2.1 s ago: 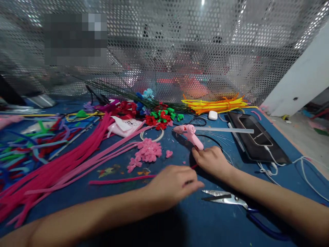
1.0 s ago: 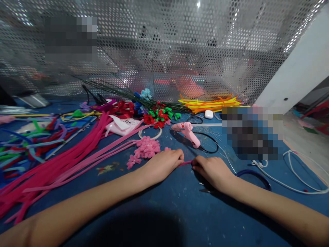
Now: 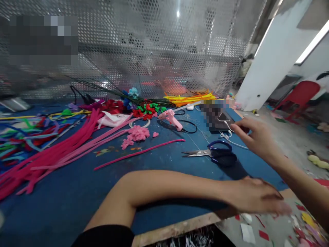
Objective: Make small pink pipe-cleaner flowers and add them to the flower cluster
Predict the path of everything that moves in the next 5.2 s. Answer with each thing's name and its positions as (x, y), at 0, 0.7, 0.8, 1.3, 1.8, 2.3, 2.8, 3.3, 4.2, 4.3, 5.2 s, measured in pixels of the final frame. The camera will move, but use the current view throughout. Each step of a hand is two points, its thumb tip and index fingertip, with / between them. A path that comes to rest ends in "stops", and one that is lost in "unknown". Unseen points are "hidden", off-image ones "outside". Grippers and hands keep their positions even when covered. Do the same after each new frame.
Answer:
dark pink pipe cleaner: (140, 152) (139, 150) (140, 150) (138, 149) (144, 147) (160, 150) (160, 150) (160, 150) (137, 147) (135, 148) (128, 154)
left hand: (292, 209)/(283, 201) (178, 145)/(180, 143) (178, 143)/(180, 144) (175, 138)/(175, 138) (176, 138)/(176, 140) (175, 133)/(175, 133) (217, 180)/(231, 177) (198, 163)/(203, 165) (142, 136)/(146, 135) (143, 139)/(145, 128) (132, 130)/(135, 118)
right hand: (233, 127)/(233, 132) (222, 128)/(222, 131) (214, 130)/(214, 132) (181, 135)/(179, 133) (182, 134)/(181, 134) (188, 133)/(184, 126) (268, 176)/(254, 174) (248, 139)/(242, 146) (168, 156)/(167, 158) stops

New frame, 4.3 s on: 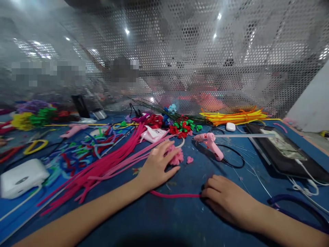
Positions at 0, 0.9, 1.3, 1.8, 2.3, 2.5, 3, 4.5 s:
dark pink pipe cleaner: (173, 196) (163, 198) (163, 200) (163, 198) (161, 197) (162, 197) (164, 197) (207, 196)
light pink pipe cleaner: hidden hidden hidden hidden hidden hidden (126, 146) (175, 190)
small pink pipe-cleaner flower: (190, 133) (190, 133) (186, 136) (180, 142) (202, 182) stops
left hand: (178, 165)/(181, 151) (169, 153)/(173, 139) (193, 131)/(194, 128) (179, 138)/(181, 138) (168, 152)/(175, 151) (149, 155)/(148, 149) (133, 139)/(137, 142) (163, 145)/(161, 145)
right hand: (206, 199)/(202, 201) (207, 199)/(202, 200) (206, 198)/(202, 200) (208, 199)/(201, 201) (209, 198)/(202, 202) (210, 197)/(201, 200) (209, 198)/(201, 201) (206, 202)/(211, 206)

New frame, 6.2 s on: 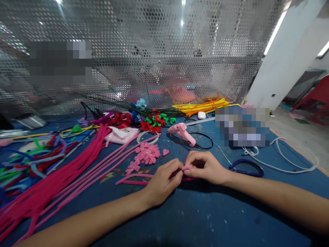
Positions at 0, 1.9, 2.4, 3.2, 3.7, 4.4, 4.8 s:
light pink pipe cleaner: (152, 176) (149, 166) stops
right hand: (184, 174)/(186, 172) (187, 165)/(188, 172) (188, 158)/(185, 169) (184, 167)/(187, 173) (183, 163)/(187, 168) (184, 157)/(186, 162) (186, 161)/(187, 166)

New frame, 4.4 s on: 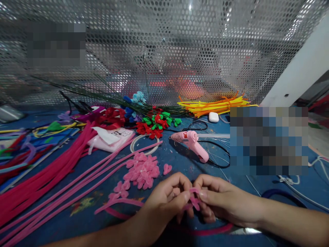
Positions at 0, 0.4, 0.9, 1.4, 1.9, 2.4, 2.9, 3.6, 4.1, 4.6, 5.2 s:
light pink pipe cleaner: (142, 204) (143, 205) (144, 206) (140, 207) (139, 208) (141, 206) (141, 207) (142, 207) (140, 208) (137, 207) (136, 207)
left hand: (195, 190)/(189, 196) (197, 198)/(193, 204) (195, 199)/(192, 206) (194, 193)/(192, 198) (193, 188)/(193, 192) (193, 195)/(196, 201) (195, 191)/(195, 195) (200, 199)/(188, 190) (197, 194)/(186, 190) (193, 184)/(181, 176) (192, 183)/(178, 175)
right hand: (199, 195)/(199, 198) (200, 200)/(201, 205) (202, 205)/(201, 205) (194, 209)/(197, 206) (196, 192)/(198, 198) (200, 194)/(200, 201) (196, 190)/(196, 195) (199, 197)/(199, 202) (199, 191)/(200, 195) (201, 196)/(188, 171) (202, 198)/(186, 171)

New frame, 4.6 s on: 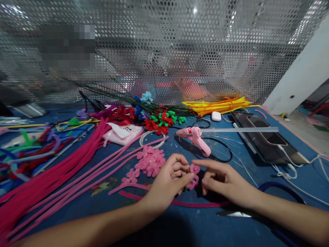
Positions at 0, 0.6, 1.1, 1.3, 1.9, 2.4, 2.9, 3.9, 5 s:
dark pink pipe cleaner: (177, 204) (177, 204) (177, 204) (177, 204) (177, 204) (181, 201) (215, 222) stops
light pink pipe cleaner: (149, 188) (148, 188) (148, 188) (147, 187) (145, 188) (181, 218) (221, 134) (228, 141) (148, 130)
left hand: (196, 172)/(186, 166) (195, 171)/(183, 165) (196, 174)/(183, 166) (194, 172)/(180, 165) (193, 172)/(192, 172) (199, 173)/(194, 171) (201, 177)/(201, 178) (201, 175)/(200, 183) (197, 174)/(198, 177)
right hand: (203, 182)/(191, 162) (204, 185)/(190, 162) (203, 186)/(190, 166) (204, 186)/(190, 166) (205, 186)/(203, 183) (198, 200)/(190, 198) (206, 185)/(199, 183) (206, 177)/(204, 177) (202, 180)/(200, 182)

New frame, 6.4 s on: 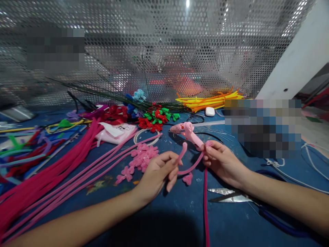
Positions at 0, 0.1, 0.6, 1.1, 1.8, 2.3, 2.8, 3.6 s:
light pink pipe cleaner: (186, 172) (184, 175) (181, 180) (182, 180) (182, 180) (182, 182) (182, 182) (173, 210)
left hand: (179, 158)/(179, 166) (180, 157)/(179, 167) (185, 163)/(184, 170) (185, 166)/(185, 172) (186, 166)/(186, 173) (187, 168)/(187, 174) (187, 167)/(187, 174) (192, 174)/(191, 168)
right hand: (207, 148)/(207, 149) (207, 150)/(206, 153) (208, 157)/(205, 161) (202, 156)/(199, 156) (202, 151)/(204, 152) (199, 155)/(202, 155) (200, 153)/(198, 153) (195, 165)/(196, 167)

